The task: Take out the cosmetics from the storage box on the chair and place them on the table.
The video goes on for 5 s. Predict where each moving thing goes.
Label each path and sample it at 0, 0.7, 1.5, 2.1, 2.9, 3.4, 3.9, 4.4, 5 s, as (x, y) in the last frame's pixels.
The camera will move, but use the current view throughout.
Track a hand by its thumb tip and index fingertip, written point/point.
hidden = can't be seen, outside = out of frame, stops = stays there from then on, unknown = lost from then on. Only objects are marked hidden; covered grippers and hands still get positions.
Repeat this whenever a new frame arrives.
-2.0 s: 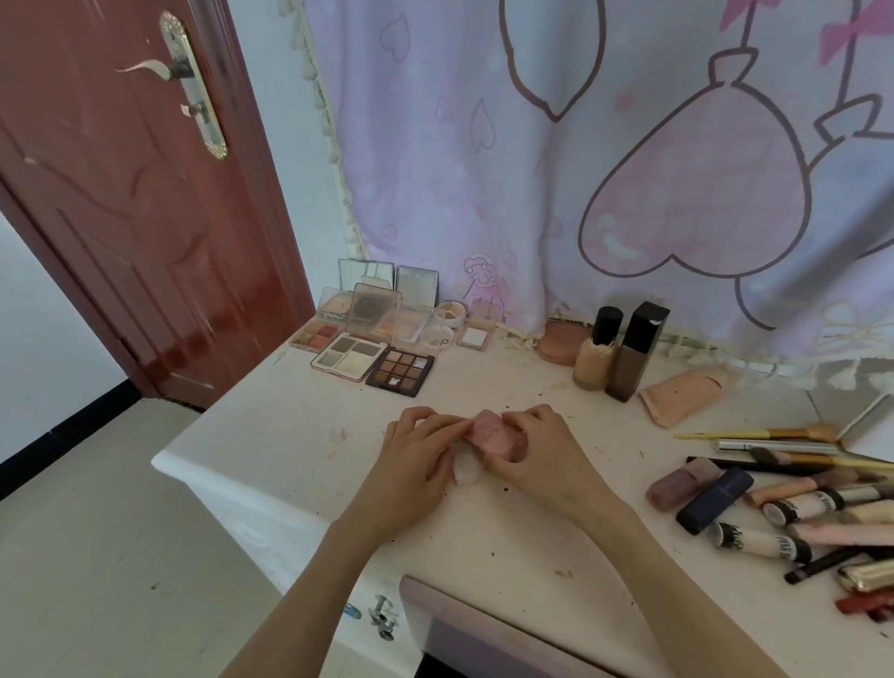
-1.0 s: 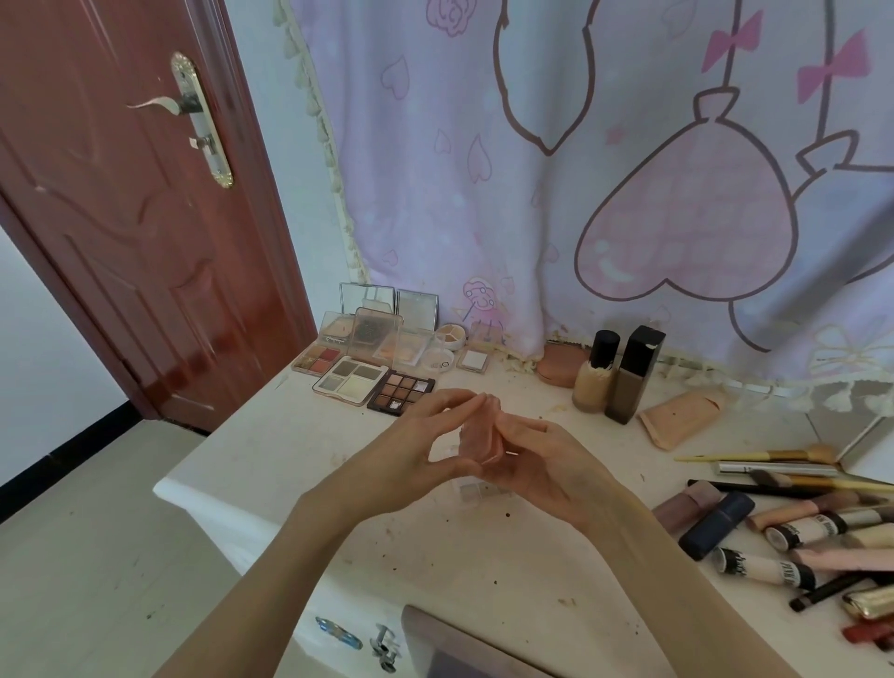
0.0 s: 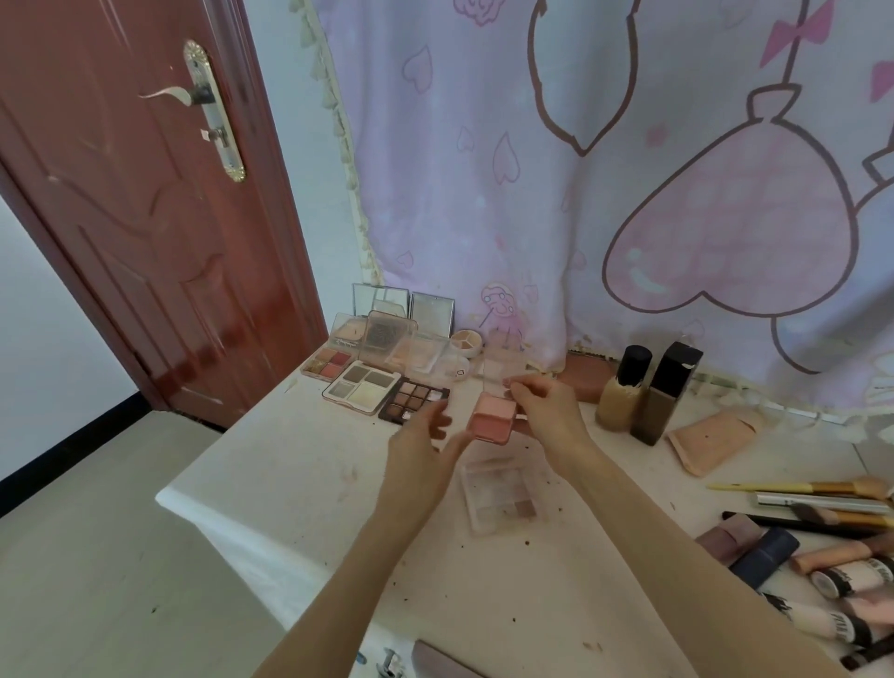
pink two-tone blush compact: (492, 414) (469, 396) stops
white nine-pan eyeshadow palette with clear lid: (500, 496) (500, 496) (498, 491) (478, 460) (461, 457) (408, 471) (358, 454) (303, 424) (284, 405)
left hand: (471, 427)/(447, 391) (466, 418)/(466, 418) (505, 516)/(480, 429) (489, 500)/(466, 426) (468, 495)/(455, 423) (379, 409)/(396, 389) (324, 394)/(312, 364) (320, 443)/(244, 407) (288, 419)/(230, 382)
right hand: (512, 386)/(501, 382) (497, 377)/(487, 371) (514, 427)/(505, 422) (509, 435)/(469, 451) (483, 433)/(440, 440) (426, 452)/(410, 426) (369, 404)/(360, 408) (323, 392)/(317, 393) (322, 348)/(321, 359)

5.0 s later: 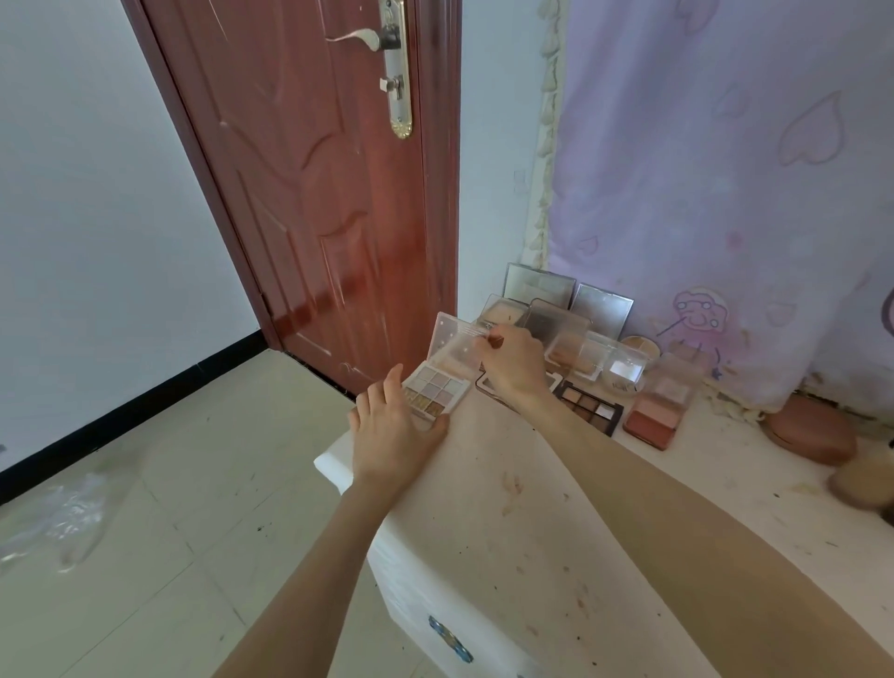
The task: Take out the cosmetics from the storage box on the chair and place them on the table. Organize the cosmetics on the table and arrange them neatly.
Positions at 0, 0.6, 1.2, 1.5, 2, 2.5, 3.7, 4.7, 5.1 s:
round pink powder compact with mirror: (810, 428) (810, 428) (810, 428) (810, 428) (810, 428) (819, 419) (745, 551) (757, 597) (755, 595)
left hand: (444, 406)/(390, 355) (451, 398)/(406, 352) (450, 411)/(407, 360) (567, 506)/(554, 449) (823, 575)/(817, 507) (780, 444)/(849, 404) (734, 584)/(762, 516) (766, 636)/(810, 565) (754, 634)/(796, 566)
right hand: (486, 335)/(479, 345) (501, 339)/(500, 339) (553, 391)/(545, 387) (665, 484)/(657, 452) outside outside/(887, 512) (777, 584)/(773, 520) outside/(754, 531) outside/(753, 539)

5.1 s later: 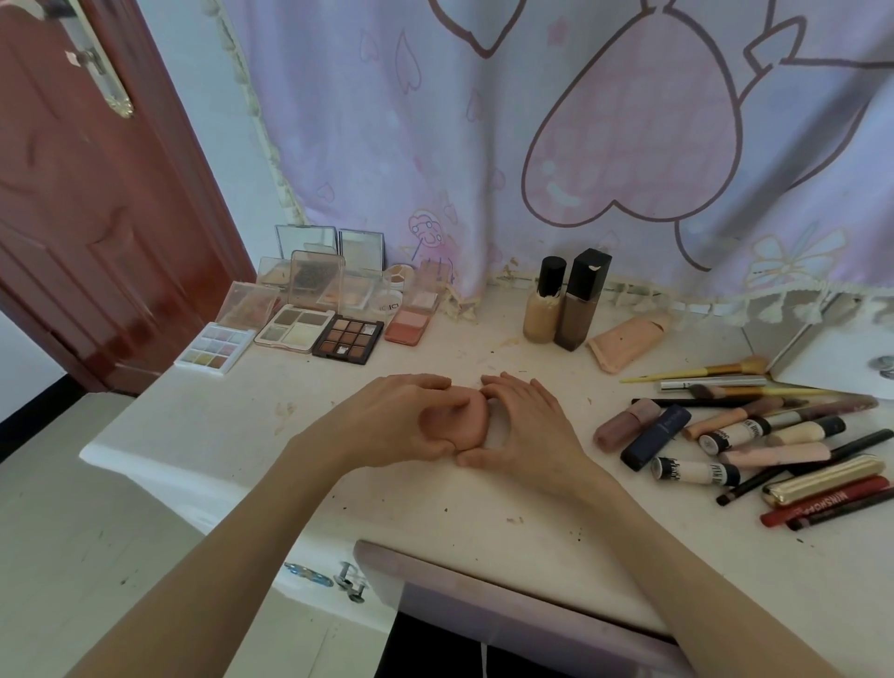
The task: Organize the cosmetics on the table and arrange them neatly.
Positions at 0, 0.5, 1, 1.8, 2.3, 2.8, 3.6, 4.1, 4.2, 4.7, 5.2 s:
round pink powder compact with mirror: (458, 418) (465, 395) (475, 388) (479, 395) (456, 383) (410, 394) (370, 388) (355, 389) (336, 384) (299, 392) (301, 405)
left hand: (454, 441)/(479, 388) (472, 397)/(468, 365) (499, 392)/(474, 350) (494, 392)/(485, 355) (455, 400)/(451, 352) (411, 428)/(417, 343) (371, 367)/(384, 349) (353, 382)/(370, 353) (334, 379)/(353, 348) (292, 393)/(318, 358) (299, 426)/(311, 375)
right hand: (454, 462)/(467, 384) (457, 432)/(481, 372) (458, 435)/(490, 359) (458, 437)/(491, 360) (452, 388)/(455, 352) (413, 393)/(399, 363) (353, 436)/(375, 353) (329, 433)/(358, 356) (307, 425)/(342, 352) (264, 421)/(309, 344) (315, 416)/(317, 385)

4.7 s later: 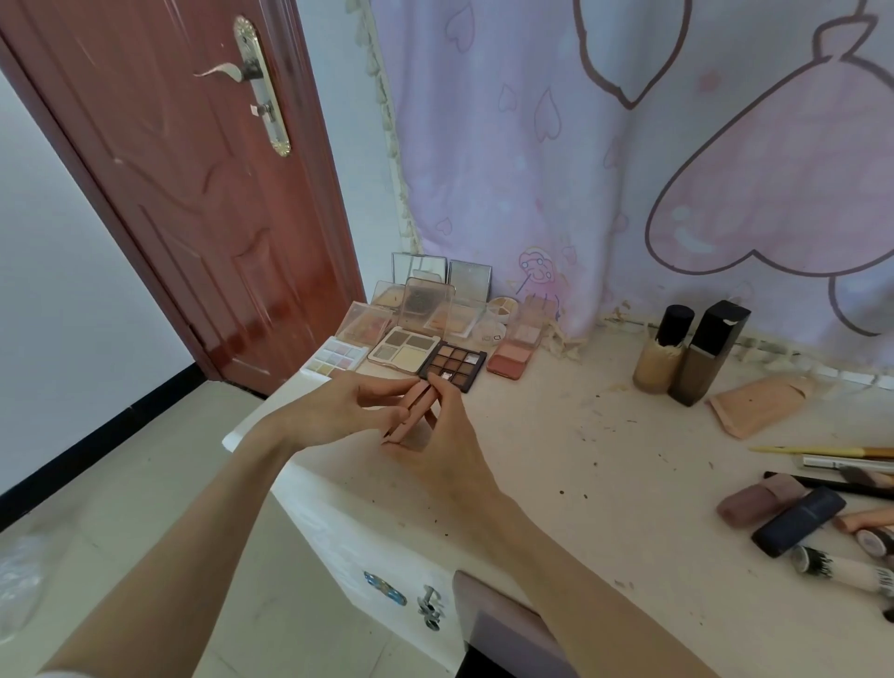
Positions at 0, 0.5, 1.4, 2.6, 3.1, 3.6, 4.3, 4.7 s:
round pink powder compact with mirror: (411, 414) (409, 426) (365, 392) stops
bunch of yellow and black makeup brushes: (831, 452) (831, 452) (831, 452) (831, 452) (831, 452) (883, 453) stops
left hand: (407, 415)/(432, 384) (408, 446)/(424, 399) (391, 403)/(326, 366) (459, 429)/(444, 382) (750, 457)/(778, 440) (849, 444)/(843, 438) (845, 449)/(838, 437) (835, 448)/(815, 441)
right hand: (381, 437)/(423, 369) (422, 438)/(424, 408) (397, 342)/(416, 375) (506, 418)/(504, 376) outside/(871, 484) outside outside outside

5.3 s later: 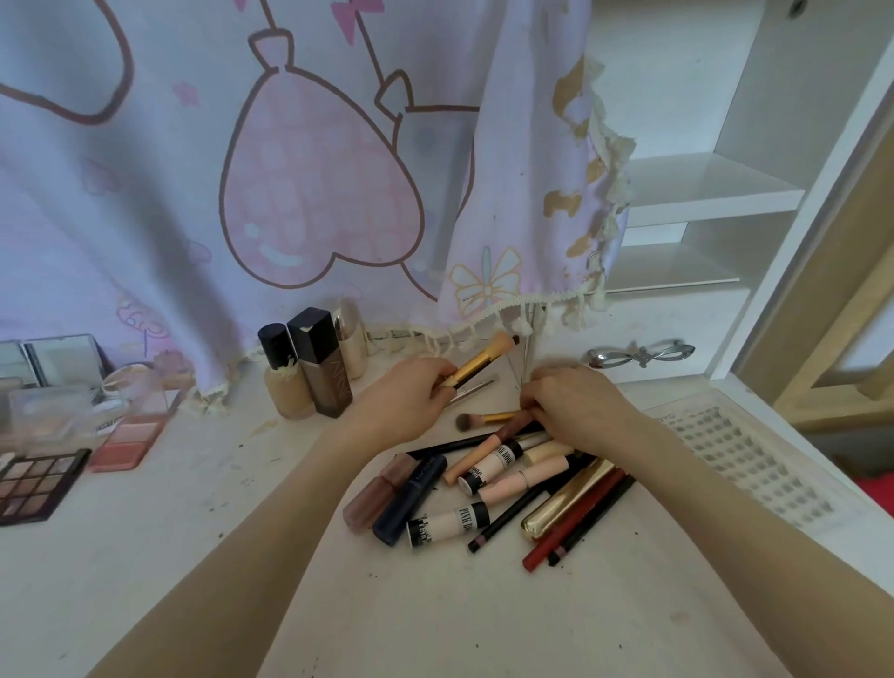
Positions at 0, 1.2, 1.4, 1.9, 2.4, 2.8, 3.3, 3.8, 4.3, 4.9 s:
bunch of yellow and black makeup brushes: (467, 369) outside outside outside outside outside outside stops
yellow makeup brush with brown bristles: (514, 415) (61, 553) (11, 601) outside outside outside outside stops
left hand: (454, 382)/(462, 378) outside outside outside outside outside (114, 607)/(155, 506) (432, 448)/(448, 419) (487, 456)/(501, 425) (506, 437)/(506, 428)
right hand: (529, 393)/(512, 395) (13, 601)/(21, 583) outside outside outside outside (200, 521)/(184, 472) (508, 476)/(506, 431) (560, 456)/(538, 423) (561, 458)/(543, 424)

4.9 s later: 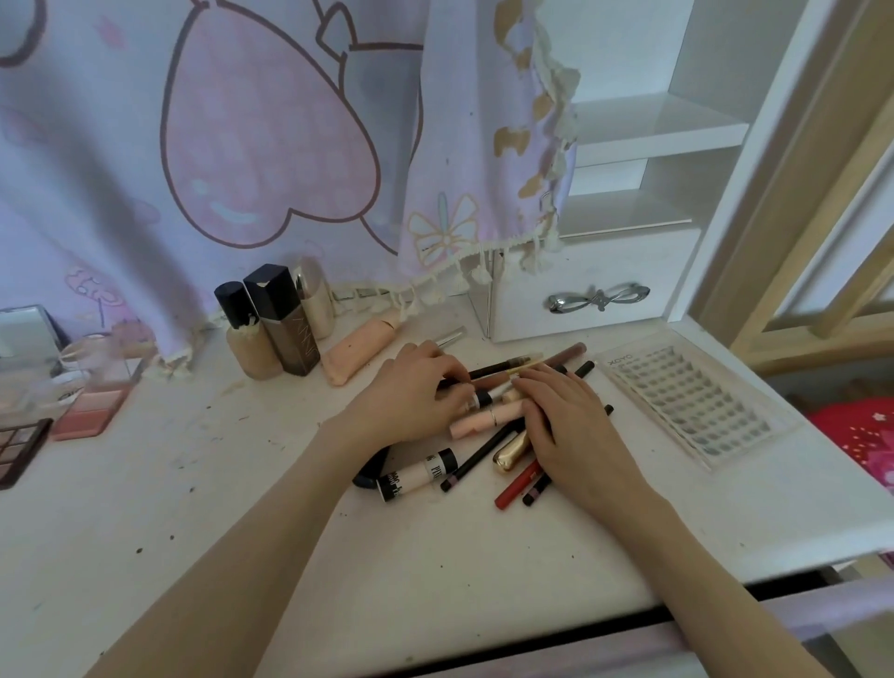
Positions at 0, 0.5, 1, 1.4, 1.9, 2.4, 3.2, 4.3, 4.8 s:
thin yellow makeup brush: (500, 375) (495, 371) (435, 336) (157, 403) outside outside outside outside outside
beige foundation bottle with round black cap: (249, 334) (249, 334) (249, 334) (249, 334) (249, 334) (249, 334) (249, 334) (248, 337) (203, 347)
left hand: (471, 383)/(472, 375) (474, 366)/(472, 365) (408, 330)/(409, 329) (142, 388)/(140, 385) outside outside outside (223, 302)/(237, 268) (145, 296)/(155, 261)
right hand: (522, 396)/(507, 369) (516, 400)/(498, 368) (492, 367)/(497, 314) (257, 387)/(251, 381) outside outside outside (284, 342)/(289, 334) (174, 393)/(223, 321)

